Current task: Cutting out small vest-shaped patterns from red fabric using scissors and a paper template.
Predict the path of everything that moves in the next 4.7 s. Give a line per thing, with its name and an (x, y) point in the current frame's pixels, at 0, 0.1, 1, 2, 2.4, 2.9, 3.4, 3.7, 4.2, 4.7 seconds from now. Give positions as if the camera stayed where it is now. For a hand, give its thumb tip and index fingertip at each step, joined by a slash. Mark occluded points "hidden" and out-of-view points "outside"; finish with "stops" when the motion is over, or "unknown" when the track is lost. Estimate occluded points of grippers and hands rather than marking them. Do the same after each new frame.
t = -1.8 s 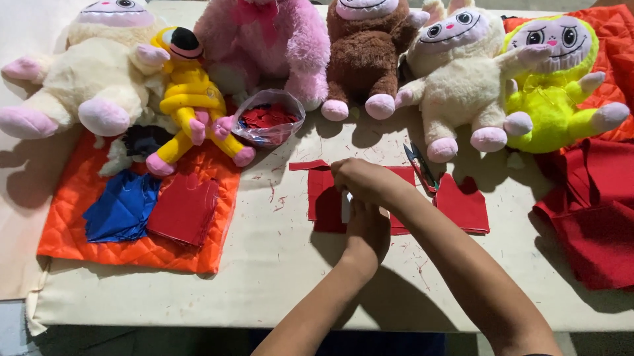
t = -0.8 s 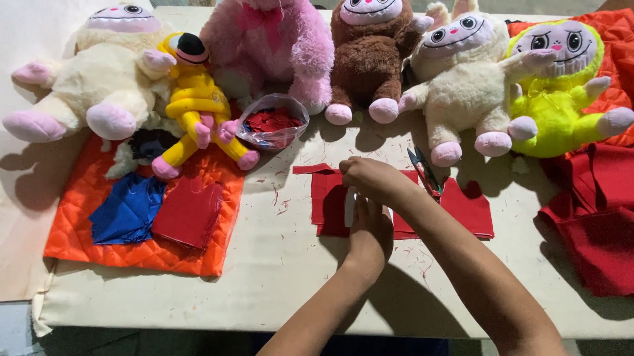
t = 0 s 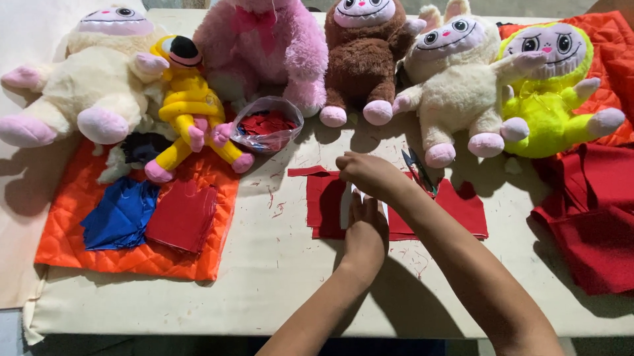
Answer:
white paper vest template: (356, 203) (356, 203) (356, 203) (343, 148) (333, 148) stops
small yellow tailor's chalk: hidden hidden (376, 159) (396, 149) (377, 164) (336, 152) (317, 143) stops
black thread snip scissors: (418, 172) (418, 172) (418, 172) (418, 172) (418, 172) (418, 172) (427, 156) (430, 159) (429, 150) (425, 157)
chalk-marked red fabric piece: (358, 205) (358, 205) (358, 205) (358, 205) (358, 205) (358, 205) (358, 205) (358, 205) (367, 202) (368, 197)
left hand: (379, 237)/(376, 207) (377, 236)/(374, 214) (378, 228)/(376, 210) (340, 172)/(341, 157) (364, 170)/(365, 153) (331, 156)/(333, 151) (359, 181)/(356, 171) (359, 181)/(356, 173) (364, 180)/(366, 177) (375, 182)/(377, 168)
right hand: (352, 174)/(353, 184) (357, 169)/(358, 176) (379, 161)/(378, 155) (399, 154)/(403, 144) (380, 167)/(386, 152) (403, 166)/(403, 163) (419, 177)/(433, 180) (427, 178)/(431, 183) (425, 165)/(417, 164) (376, 182)/(377, 178)

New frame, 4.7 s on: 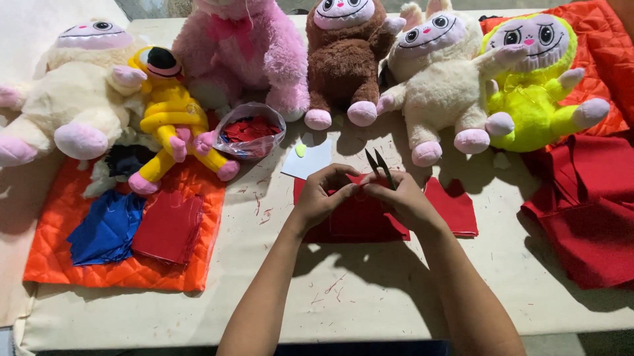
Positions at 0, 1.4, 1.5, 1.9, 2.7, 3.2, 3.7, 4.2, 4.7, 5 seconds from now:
black thread snip scissors: (381, 169) (407, 152) (404, 153) (406, 158) (381, 165) (376, 170) (380, 179) (372, 181) stops
chalk-marked red fabric piece: (355, 201) (353, 177) (351, 179) (350, 166) (352, 204) stops
left hand: (358, 187)/(360, 172) (346, 183)/(344, 170) (345, 177)/(343, 163) (338, 191)/(340, 180) (347, 188)/(344, 174) (350, 182)/(358, 172) (352, 189)/(351, 163) (355, 192)/(352, 159) stops
right hand: (360, 186)/(361, 183) (389, 161)/(390, 159) (389, 162)/(390, 160) (379, 164)/(392, 169) (370, 180)/(372, 179) (358, 188)/(361, 185) (386, 170)/(385, 193) (375, 180)/(368, 188) stops

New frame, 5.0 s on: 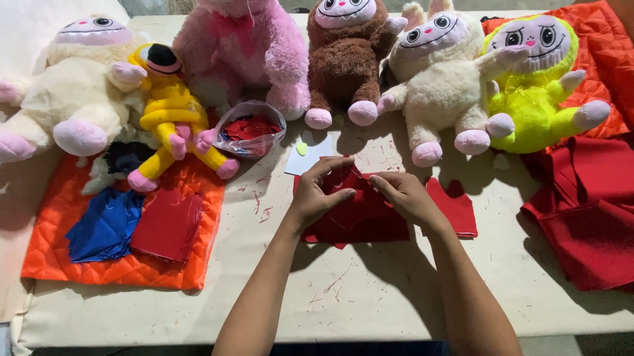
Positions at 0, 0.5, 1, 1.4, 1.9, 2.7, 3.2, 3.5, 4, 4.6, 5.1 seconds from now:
black thread snip scissors: (369, 179) (370, 179) (367, 177) (364, 176) (363, 176) (361, 174) (361, 174) (359, 173) (381, 164) (379, 166) (404, 160)
left hand: (355, 193)/(353, 159) (355, 191)/(351, 155) (355, 191)/(350, 155) (357, 193)/(352, 157) (359, 194)/(354, 158) (363, 196)/(356, 154) (362, 197)/(356, 154) (361, 196)/(354, 154) (369, 205)/(366, 161) (343, 199)/(347, 182) (279, 167)/(338, 153)
right hand: (375, 178)/(365, 186) (374, 176)/(372, 194) (372, 177)/(372, 194) (370, 174)/(365, 189) (368, 175)/(363, 192) (367, 174)/(361, 192) (367, 173)/(362, 194) (364, 171)/(361, 195) (365, 170)/(368, 169) (384, 157)/(375, 174) (384, 168)/(384, 169)

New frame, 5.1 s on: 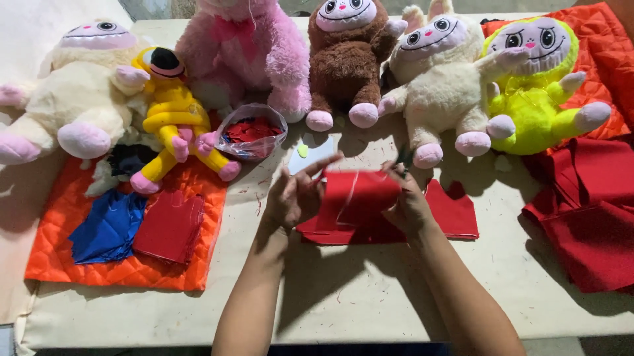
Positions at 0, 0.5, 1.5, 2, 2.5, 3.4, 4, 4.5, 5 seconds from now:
black thread snip scissors: (404, 161) (400, 169) (392, 167) (392, 166) (353, 184) (363, 179) stops
chalk-marked red fabric piece: (357, 199) (334, 169) (344, 178) (333, 169) (321, 161) (328, 161) stops
left hand: (279, 168)/(338, 155) (298, 159)/(273, 141) (336, 175)/(352, 158) (347, 175)/(339, 149) (339, 170)/(319, 141) (349, 175)/(331, 144) stops
right hand: (384, 169)/(384, 170) (374, 169)/(378, 164) (368, 171)/(370, 167) (369, 171)/(371, 165) (364, 176)/(351, 201) (369, 171)/(364, 195) stops

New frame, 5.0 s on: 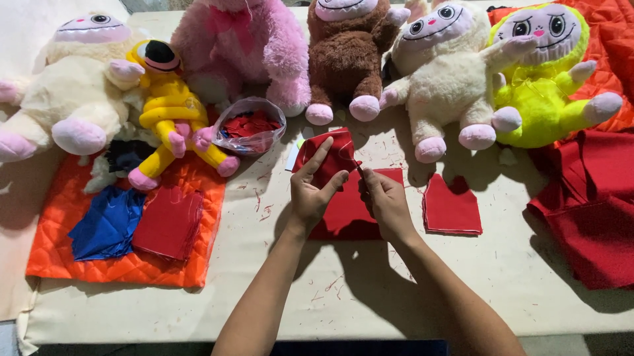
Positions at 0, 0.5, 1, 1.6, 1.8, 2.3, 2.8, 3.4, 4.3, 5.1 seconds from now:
black thread snip scissors: (361, 173) (364, 170) (363, 170) (364, 170) (365, 170) (368, 169) (389, 167) (388, 165) (355, 176) (358, 175)
chalk-marked red fabric piece: (326, 156) (328, 157) (327, 156) (329, 157) (332, 159) (326, 154) (353, 180) (343, 152) (310, 156) (323, 159)
left hand: (350, 175)/(332, 138) (350, 175)/(332, 138) (349, 174)/(330, 135) (348, 175)/(332, 137) (352, 179)/(336, 139) (338, 171)/(322, 134) (354, 188)/(348, 151) (348, 170)/(343, 144) (330, 163)/(308, 131) (338, 170)/(317, 133)
right hand: (368, 167)/(363, 194) (372, 165)/(365, 191) (371, 166)/(363, 188) (372, 166)/(365, 188) (372, 166)/(366, 191) (375, 163)/(370, 185) (367, 173)/(377, 179) (360, 168)/(371, 179) (370, 174)/(350, 177) (365, 173)/(359, 195)

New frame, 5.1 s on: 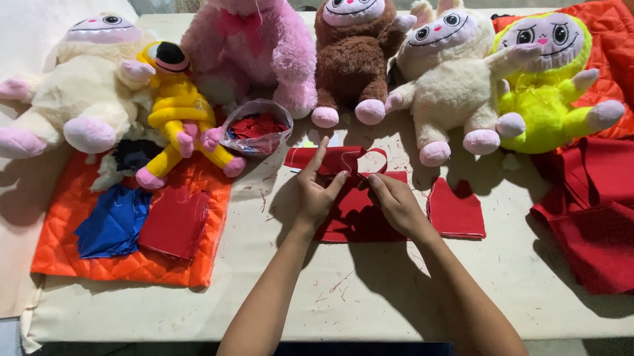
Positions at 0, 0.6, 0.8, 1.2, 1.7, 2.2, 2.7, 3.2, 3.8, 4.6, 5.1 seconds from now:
black thread snip scissors: (365, 178) (364, 178) (363, 179) (365, 181) (365, 181) (366, 182) (366, 182) (365, 180) (386, 169) (377, 178) (364, 181)
chalk-marked red fabric piece: (330, 161) (336, 164) (334, 163) (337, 162) (338, 160) (338, 160) (339, 163) (338, 162) (339, 157) (363, 162) (349, 166)
left hand: (345, 172)/(325, 135) (355, 178)/(334, 136) (352, 176)/(331, 135) (356, 178)/(334, 136) (358, 181)/(333, 136) (362, 182)/(332, 138) (363, 183)/(331, 140) (366, 183)/(328, 140) (360, 180)/(342, 142) (351, 174)/(348, 158) (349, 177)/(348, 159)
right hand: (372, 175)/(364, 198) (370, 177)/(364, 196) (371, 177)/(362, 193) (370, 176)/(361, 187) (370, 174)/(358, 183) (370, 173)/(358, 183) (371, 173)/(359, 180) (370, 176)/(360, 187) (387, 175)/(378, 156) (362, 187)/(366, 147) (368, 181)/(368, 211)

